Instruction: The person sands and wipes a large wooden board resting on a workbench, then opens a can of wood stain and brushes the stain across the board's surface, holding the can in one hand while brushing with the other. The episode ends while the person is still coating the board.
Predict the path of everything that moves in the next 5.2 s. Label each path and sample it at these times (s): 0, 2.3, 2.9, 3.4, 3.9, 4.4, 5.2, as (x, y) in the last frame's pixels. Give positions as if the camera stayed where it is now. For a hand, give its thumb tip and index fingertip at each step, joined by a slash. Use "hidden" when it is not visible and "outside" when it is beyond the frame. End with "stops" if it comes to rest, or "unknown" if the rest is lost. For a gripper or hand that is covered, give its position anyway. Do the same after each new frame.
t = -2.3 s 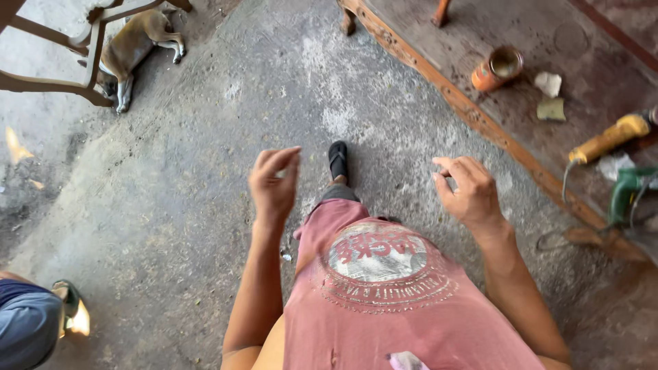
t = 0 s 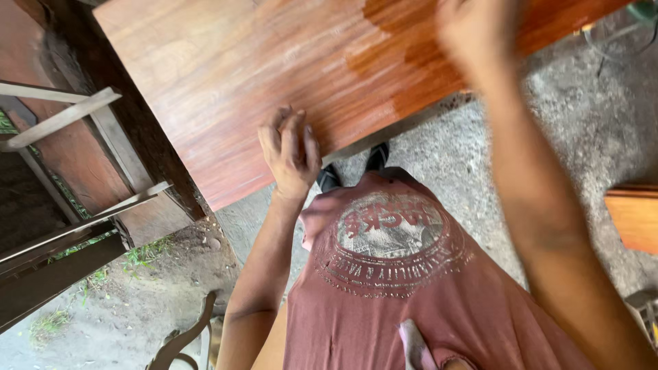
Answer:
paintbrush with yellow handle: hidden hidden outside (615, 56) (555, 65) (508, 71) (590, 86)
left hand: (303, 127)/(299, 112) (268, 116)/(251, 98) (341, 100)/(333, 88) (426, 99)/(427, 74) (410, 129)/(410, 110) (411, 131)/(416, 109) (402, 120)/(403, 100)
right hand: (427, 3)/(436, 21) outside outside (613, 53)/(627, 46) (481, 55)/(487, 50) (506, 58)/(508, 57) (625, 83)/(600, 88)

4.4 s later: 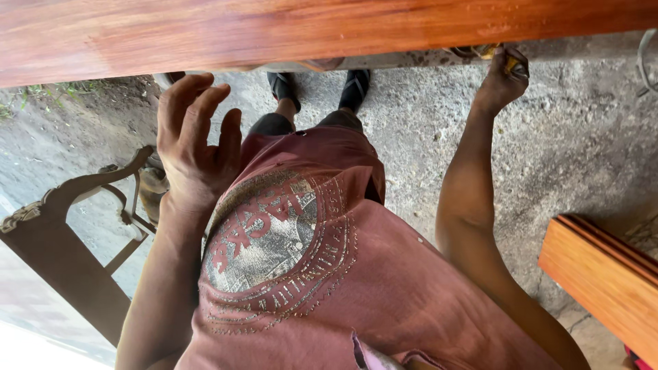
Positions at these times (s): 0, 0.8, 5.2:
paintbrush with yellow handle: (499, 56) (565, 128) hidden
left hand: (230, 110)/(221, 88) (207, 95)/(188, 70) outside
right hand: (507, 36)/(511, 34) (600, 147)/(573, 136) unknown

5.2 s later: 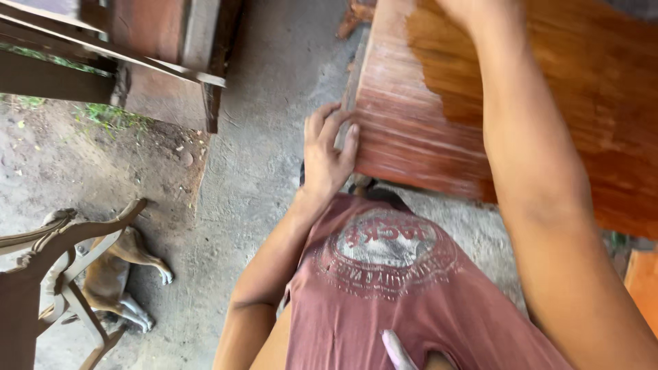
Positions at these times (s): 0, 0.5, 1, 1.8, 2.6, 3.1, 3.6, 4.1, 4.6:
paintbrush with yellow handle: hidden hidden hidden (526, 129) (496, 56) (434, 43) (374, 32) (390, 136) (384, 148)
left hand: (352, 130)/(347, 115) (301, 137)/(296, 125) (320, 140)/(317, 129) (337, 132)/(333, 114) (335, 131)/(326, 103) (320, 123)/(310, 102) (328, 122)/(321, 104) (339, 139)/(338, 120) (329, 138)/(327, 116)

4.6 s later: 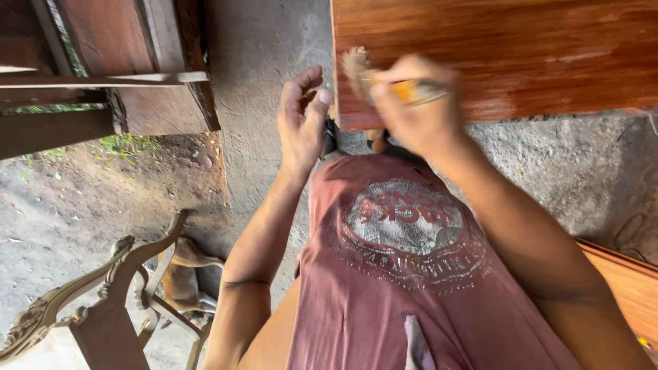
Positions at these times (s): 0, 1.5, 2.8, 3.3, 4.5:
paintbrush with yellow handle: (389, 86) (350, 139) (563, 88) outside hidden
left hand: (325, 95)/(315, 71) (306, 93)/(293, 74) (307, 63)/(307, 48) (309, 77)/(303, 58) (293, 107)/(301, 126)
right hand: (413, 78)/(419, 82) (369, 143)/(371, 138) (535, 74)/(529, 90) outside unknown

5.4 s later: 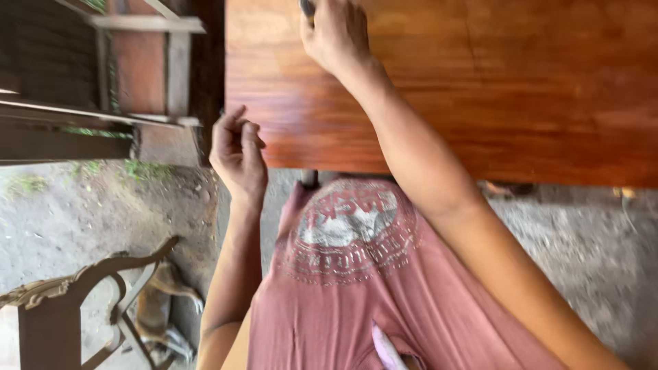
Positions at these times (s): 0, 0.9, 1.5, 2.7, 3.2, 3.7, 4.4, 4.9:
paintbrush with yellow handle: hidden (311, 11) (281, 58) hidden hidden hidden (639, 157) (437, 160)
left hand: (243, 126)/(237, 110) (207, 146)/(202, 136) (208, 132)/(206, 120) (292, 135)/(282, 106) (333, 145)/(317, 115) (353, 148)/(340, 123) (291, 171)/(282, 181) (259, 194)/(258, 186)

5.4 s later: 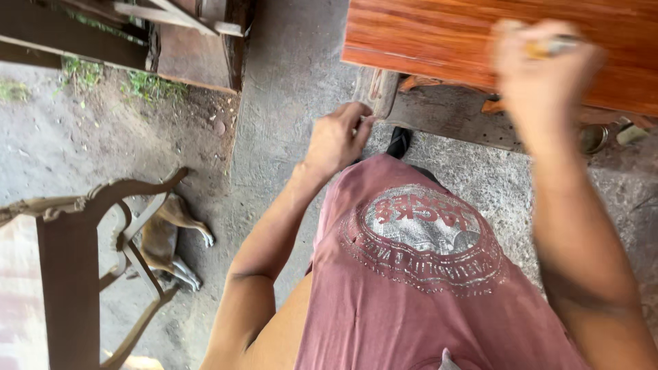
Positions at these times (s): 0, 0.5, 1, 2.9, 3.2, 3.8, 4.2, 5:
large reddish wooden board: (499, 31) (499, 31) (499, 31) (499, 31) (499, 31) outside (642, 48) outside
paintbrush with yellow handle: (529, 45) (410, 56) (653, 72) outside outside outside hidden hidden
left hand: (368, 123)/(363, 121) (337, 167)/(336, 161) (363, 126)/(363, 119) (482, 143)/(483, 132) (398, 98)/(390, 102) (352, 16)/(347, 8) (304, 29)/(303, 54) outside
right hand: (517, 38)/(520, 60) (407, 57)/(418, 59) (639, 48)/(645, 56) outside outside outside outside outside

